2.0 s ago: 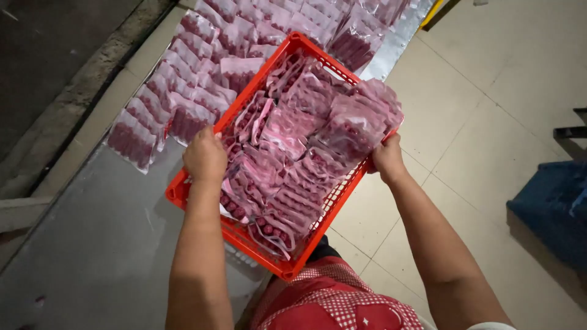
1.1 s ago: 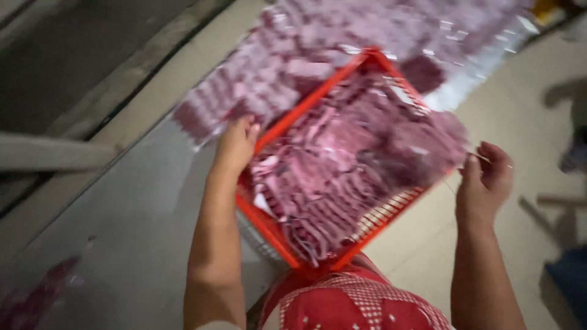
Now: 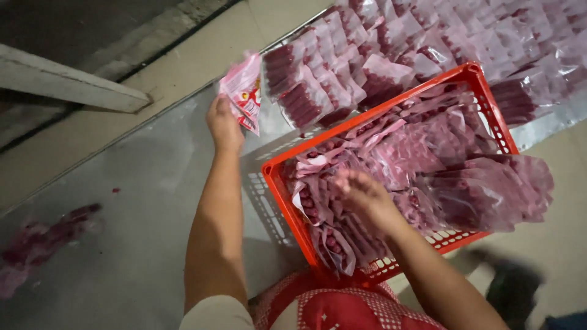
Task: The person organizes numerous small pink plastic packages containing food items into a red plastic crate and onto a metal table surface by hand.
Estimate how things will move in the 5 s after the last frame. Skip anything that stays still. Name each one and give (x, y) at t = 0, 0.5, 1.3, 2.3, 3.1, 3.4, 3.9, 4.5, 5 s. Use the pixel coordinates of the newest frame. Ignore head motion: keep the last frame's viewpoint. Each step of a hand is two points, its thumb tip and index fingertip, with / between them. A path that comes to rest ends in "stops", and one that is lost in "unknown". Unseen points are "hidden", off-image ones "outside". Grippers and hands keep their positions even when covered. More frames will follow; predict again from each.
bunch of pink sausage packets: (242, 93) (272, 116) (336, 133) (469, 116) (437, 120) (453, 141) (401, 226) (449, 200) (423, 244)
left hand: (229, 96)/(234, 89) (237, 131)/(245, 119) (321, 146)/(316, 146) (305, 89)/(289, 63) (327, 104)/(336, 84) (386, 128)/(400, 97) (298, 89)/(292, 82) (380, 127)/(375, 133) (410, 223)/(410, 189)
right hand: (345, 189)/(342, 175) (348, 86)/(277, 101) (359, 118)/(324, 116) (366, 104)/(348, 102) (422, 165)/(401, 153) (412, 179)/(391, 167) (444, 224)/(422, 205) (412, 243)/(391, 217) (379, 266)/(360, 235)

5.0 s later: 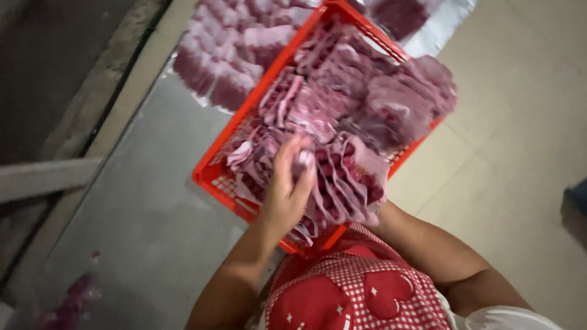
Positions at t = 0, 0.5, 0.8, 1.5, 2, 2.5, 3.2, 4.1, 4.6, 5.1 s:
bunch of pink sausage packets: (344, 181) (357, 234) (347, 192) (366, 164) (354, 162) stops
bunch of pink sausage packets: hidden hidden hidden hidden hidden hidden (191, 61) (197, 67) (196, 59) (177, 50)
left hand: (316, 168)/(302, 137) (329, 260)/(368, 234) (333, 222)/(360, 191) (355, 172)/(373, 120) (348, 168)/(331, 167) (338, 183)/(319, 171) (356, 176)/(338, 167) (195, 63)/(187, 55) (196, 44)/(191, 31) (165, 37)/(162, 40)
right hand: (339, 217)/(315, 197) (352, 241)/(327, 216) (359, 158)/(335, 170) (361, 188)/(332, 188) (387, 148)/(390, 141) (416, 133)/(421, 115) (405, 91)/(413, 61) (388, 136)/(380, 121) (367, 142)/(351, 123) (313, 124)/(300, 116)

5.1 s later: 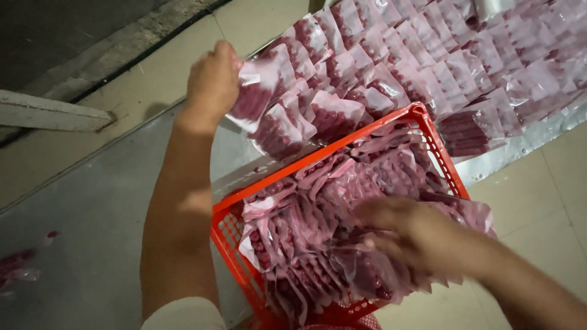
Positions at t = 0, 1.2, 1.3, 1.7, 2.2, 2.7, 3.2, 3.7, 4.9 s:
bunch of pink sausage packets: (251, 93) (456, 65) (464, 63) (454, 67) (459, 87) (422, 76) (422, 110) (569, 110) (580, 112)
left hand: (239, 64)/(233, 64) (278, 125)/(269, 120) (279, 122)/(274, 122) (289, 117)/(284, 105) (258, 105)/(264, 115) outside/(323, 7) (382, 73)/(373, 65) (293, 92)/(274, 61) (441, 77)/(469, 75)
right hand: (365, 244)/(351, 221) (515, 61)/(459, 28) (543, 72)/(477, 54) (523, 72)/(474, 36) (541, 107)/(476, 55) (491, 124)/(417, 29) (483, 113)/(405, 53) outside/(573, 39) (501, 88)/(538, 67)

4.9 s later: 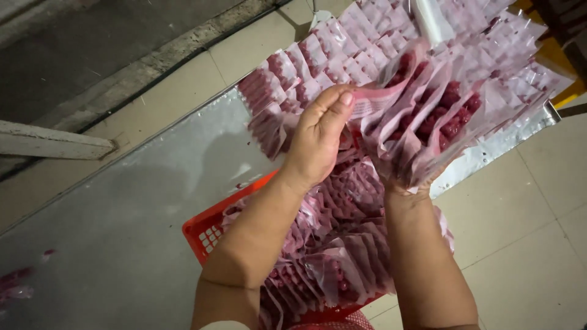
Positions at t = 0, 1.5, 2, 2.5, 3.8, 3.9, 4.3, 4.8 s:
bunch of pink sausage packets: (427, 115) (464, 144) (389, 168) (359, 193) (358, 179) (355, 176) (357, 186) (356, 189)
left hand: (353, 94)/(377, 92) (266, 126)/(276, 118) (341, 177)/(346, 126) (345, 200)/(301, 148) (368, 207)/(333, 162) (368, 205)/(334, 158) (358, 211)/(334, 172) (264, 114)/(250, 90)
right hand: (409, 101)/(431, 83) (459, 162)/(508, 109) (443, 158)/(410, 134) (361, 176)/(353, 156) (358, 177)/(357, 152) (357, 175)/(357, 151) (356, 194)/(346, 169) (375, 186)/(374, 157)

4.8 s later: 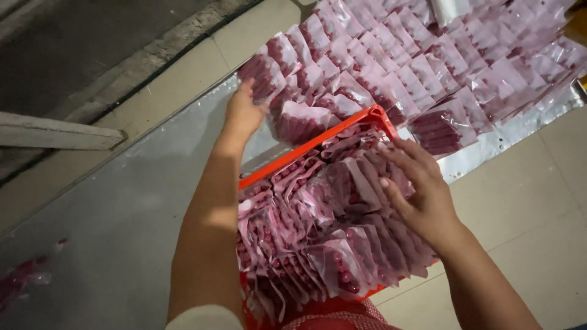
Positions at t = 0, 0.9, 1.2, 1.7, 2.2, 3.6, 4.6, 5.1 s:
bunch of pink sausage packets: (260, 78) (265, 60) (262, 58) (390, 106) (481, 150) (417, 113) (447, 128) (449, 138)
left hand: (269, 105)/(254, 79) (300, 68)/(274, 54) (268, 70)/(270, 71) (362, 111)/(362, 105) (293, 128)/(284, 113) (400, 112)/(383, 97) (264, 63)/(268, 65) (435, 174)/(424, 97)
right hand: (382, 181)/(381, 151) (393, 186)/(390, 165) (391, 184)/(387, 162) (443, 103)/(381, 94) (527, 156)/(493, 125) (473, 143)/(422, 91) (488, 129)/(470, 121) (484, 159)/(471, 125)

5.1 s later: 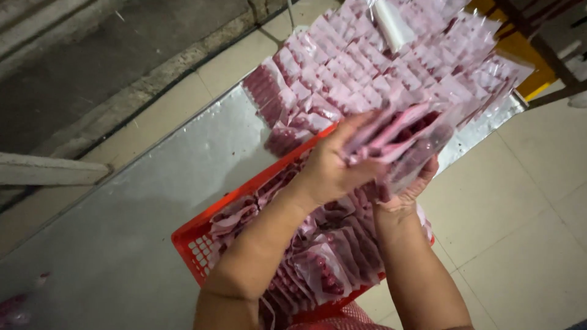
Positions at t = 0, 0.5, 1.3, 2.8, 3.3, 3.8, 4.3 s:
bunch of pink sausage packets: (404, 142) (462, 164) (414, 137) (266, 232) (304, 212) (314, 200) (314, 200)
pink sausage packet: hidden hidden hidden hidden (282, 98) (282, 98) (270, 71)
left hand: (388, 172)/(374, 108) (279, 143)/(271, 125) (358, 140)/(356, 136) (268, 241)/(235, 219) (322, 215)/(286, 189) (312, 206)/(279, 177) (287, 96)/(277, 78)
right hand: (439, 160)/(424, 131) (436, 116)/(474, 114) (428, 140)/(432, 118) (274, 197)/(277, 196) (308, 188)/(296, 181) (332, 178)/(314, 163) (394, 107)/(394, 102)

